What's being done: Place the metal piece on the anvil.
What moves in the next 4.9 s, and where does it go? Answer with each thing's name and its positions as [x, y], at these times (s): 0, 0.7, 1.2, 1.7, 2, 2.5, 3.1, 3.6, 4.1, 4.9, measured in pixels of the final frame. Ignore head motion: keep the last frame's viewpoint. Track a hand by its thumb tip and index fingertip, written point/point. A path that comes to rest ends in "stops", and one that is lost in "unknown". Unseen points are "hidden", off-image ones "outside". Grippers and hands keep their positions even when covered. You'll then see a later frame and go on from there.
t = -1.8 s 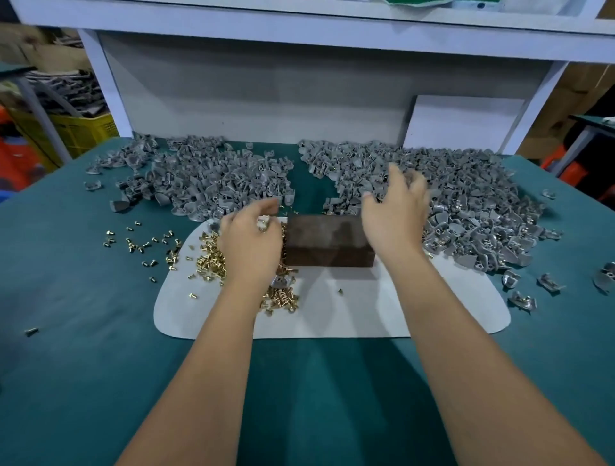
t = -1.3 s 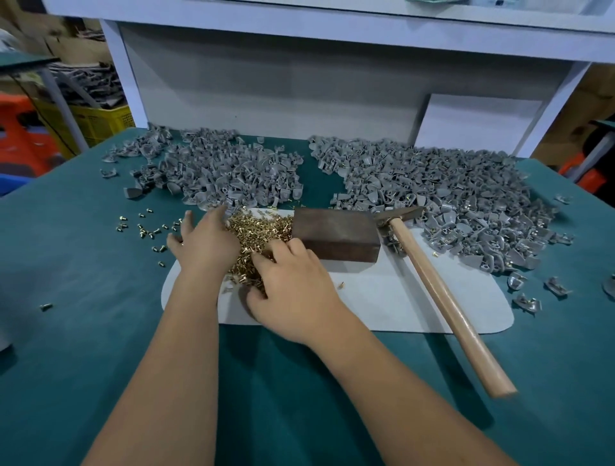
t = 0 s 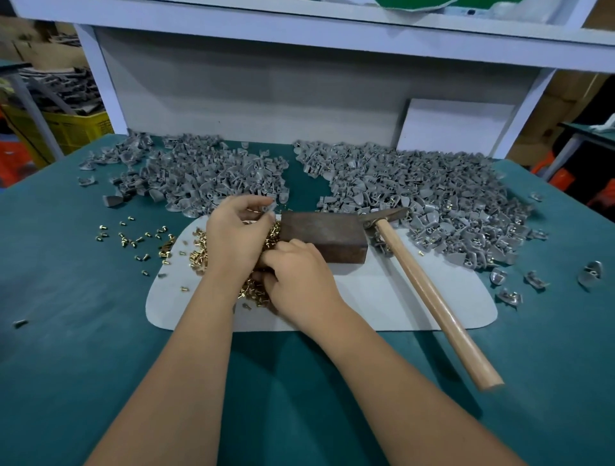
small grey metal piece: [269, 208] [313, 227] [318, 230] [314, 227] [316, 229] [316, 228] stops
left hand: [272, 210]/[275, 197] [307, 231]/[318, 219] [309, 231]/[318, 218] [311, 230]/[314, 226] [314, 230]/[316, 226] [316, 228]/[319, 219] [315, 227]/[317, 223] [315, 229]/[318, 222] [312, 229]/[313, 226] [312, 225]/[314, 224]
right hand: [261, 267]/[260, 265] [341, 218]/[336, 205] [329, 219]/[322, 212] [318, 223]/[315, 222] [321, 223]/[318, 227] [314, 223]/[316, 231] [320, 224]/[317, 226] [318, 223]/[320, 232] [319, 224]/[317, 228] [334, 221]/[324, 223]

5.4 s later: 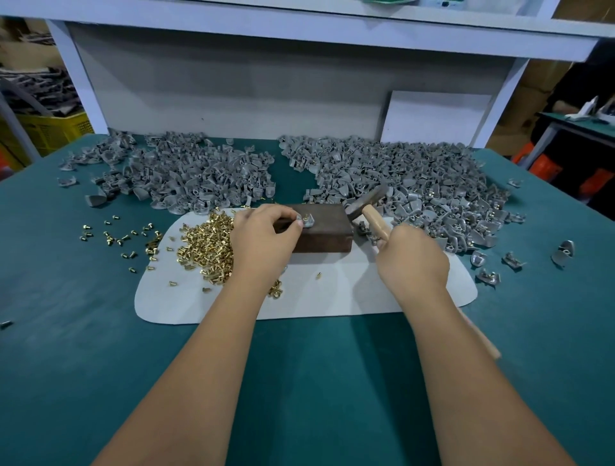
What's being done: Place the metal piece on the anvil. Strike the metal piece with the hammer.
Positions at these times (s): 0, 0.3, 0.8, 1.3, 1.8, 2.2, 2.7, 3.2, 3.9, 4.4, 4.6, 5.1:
hammer with wooden handle: [415, 261] [414, 240] [400, 256] [398, 262] [396, 264] [394, 259] [396, 255] [398, 260] [395, 266] [432, 269] [425, 276] [416, 279]
right hand: [388, 240]/[396, 240] [374, 210]/[376, 204] [356, 223]/[342, 184] [358, 234]/[342, 187] [354, 240]/[336, 192] [357, 240]/[344, 184] [361, 235]/[350, 185] [357, 240]/[345, 192] [357, 245]/[339, 193] [406, 234]/[407, 212] [398, 241]/[399, 237] [360, 228]/[363, 205]

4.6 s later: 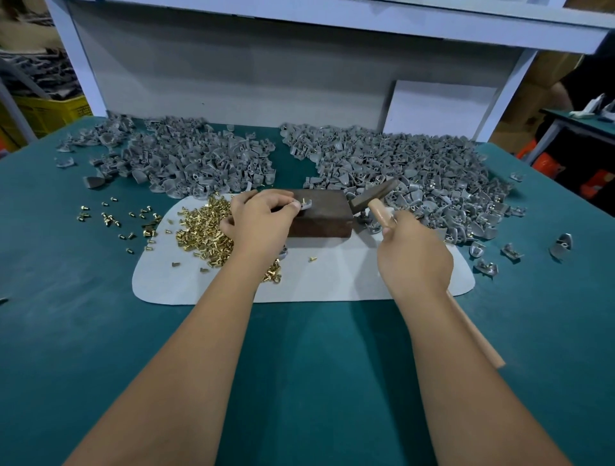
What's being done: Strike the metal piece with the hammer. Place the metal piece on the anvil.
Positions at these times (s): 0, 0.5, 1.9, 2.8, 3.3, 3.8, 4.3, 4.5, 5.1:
small grey metal piece: hidden hidden hidden [239, 167] [302, 200] [308, 202] [309, 206] [309, 206] [319, 203]
left hand: [296, 198]/[301, 207] [303, 199]/[304, 204] [221, 198]/[213, 163] [242, 169]/[242, 159] [299, 186]/[300, 186] [295, 205]/[307, 188] [271, 191]/[286, 184] [272, 185]/[285, 182] [303, 213]/[316, 191]
right hand: [397, 229]/[398, 225] [360, 215]/[363, 192] [258, 259]/[240, 236] [267, 230]/[264, 228] [334, 198]/[327, 189] [325, 205]/[314, 186] [339, 200]/[332, 183] [346, 199]/[340, 184] [328, 204]/[321, 186]

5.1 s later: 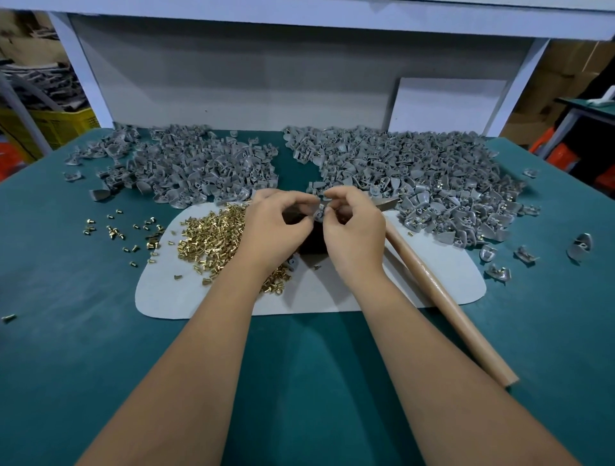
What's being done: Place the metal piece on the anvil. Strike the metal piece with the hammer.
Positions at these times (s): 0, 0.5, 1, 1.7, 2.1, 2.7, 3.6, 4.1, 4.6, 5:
hammer with wooden handle: [427, 275] [427, 275] [427, 275] [427, 275] [427, 275] [427, 275] [432, 267] [435, 263] [419, 266] [413, 272]
small grey metal piece: [320, 210] [316, 211] [315, 214] [310, 214] [308, 215] [308, 213] [314, 218] stops
left hand: [305, 220]/[318, 198] [305, 218]/[318, 198] [307, 215]/[317, 200] [305, 219]/[306, 214] [306, 218]/[305, 215] [305, 218]/[306, 214] [309, 215]/[314, 215] stops
right hand: [330, 211]/[322, 193] [329, 212]/[320, 193] [326, 212]/[317, 192] [321, 216]/[298, 184] [320, 214]/[299, 195] [312, 211]/[314, 214] [336, 205]/[333, 196] [403, 229]/[415, 223] [372, 222]/[368, 191] [369, 227]/[365, 199]

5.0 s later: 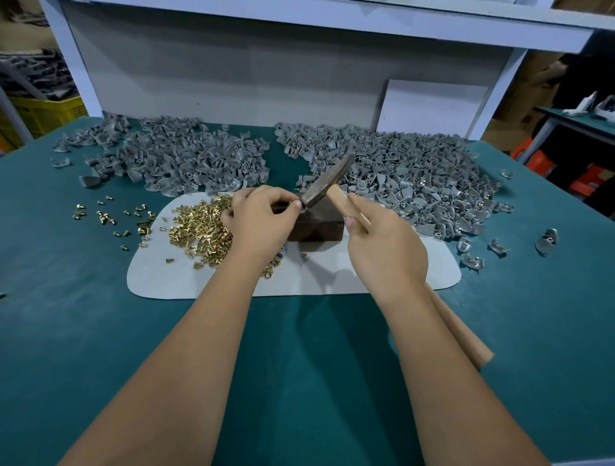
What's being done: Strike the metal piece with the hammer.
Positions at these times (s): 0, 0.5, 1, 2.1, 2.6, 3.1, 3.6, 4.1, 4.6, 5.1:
hammer with wooden handle: [394, 258] [393, 256] [390, 256] [394, 244] [388, 242] [387, 241] [386, 245] stops
right hand: [354, 216]/[351, 190] [353, 218]/[350, 192] [351, 218]/[348, 191] [354, 207]/[354, 175] [346, 210]/[342, 175] [343, 212]/[340, 177] [341, 222]/[337, 182] [345, 216]/[339, 179] [346, 216]/[342, 179] [349, 214]/[345, 176]

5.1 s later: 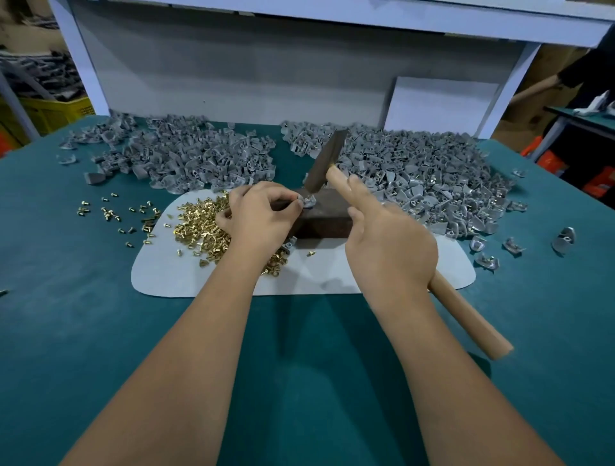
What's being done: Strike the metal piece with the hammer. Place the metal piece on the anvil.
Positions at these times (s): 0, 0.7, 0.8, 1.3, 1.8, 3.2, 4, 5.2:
hammer with wooden handle: [400, 244] [437, 256] [438, 259] [423, 262] stops
small grey metal piece: hidden hidden hidden hidden hidden hidden [201, 192] [310, 192]
left hand: [300, 196]/[302, 201] [300, 193]/[304, 202] [300, 194]/[303, 203] [302, 196]/[304, 205] [303, 199]/[305, 200] [185, 211]/[187, 204] [179, 191]/[193, 183] [305, 189]/[314, 185]
right hand: [360, 210]/[355, 171] [408, 208]/[403, 201] [408, 215]/[407, 214] [376, 215]/[377, 203] [313, 201]/[313, 191] [217, 270]/[215, 249] [242, 244]/[234, 245] [316, 193]/[314, 166]

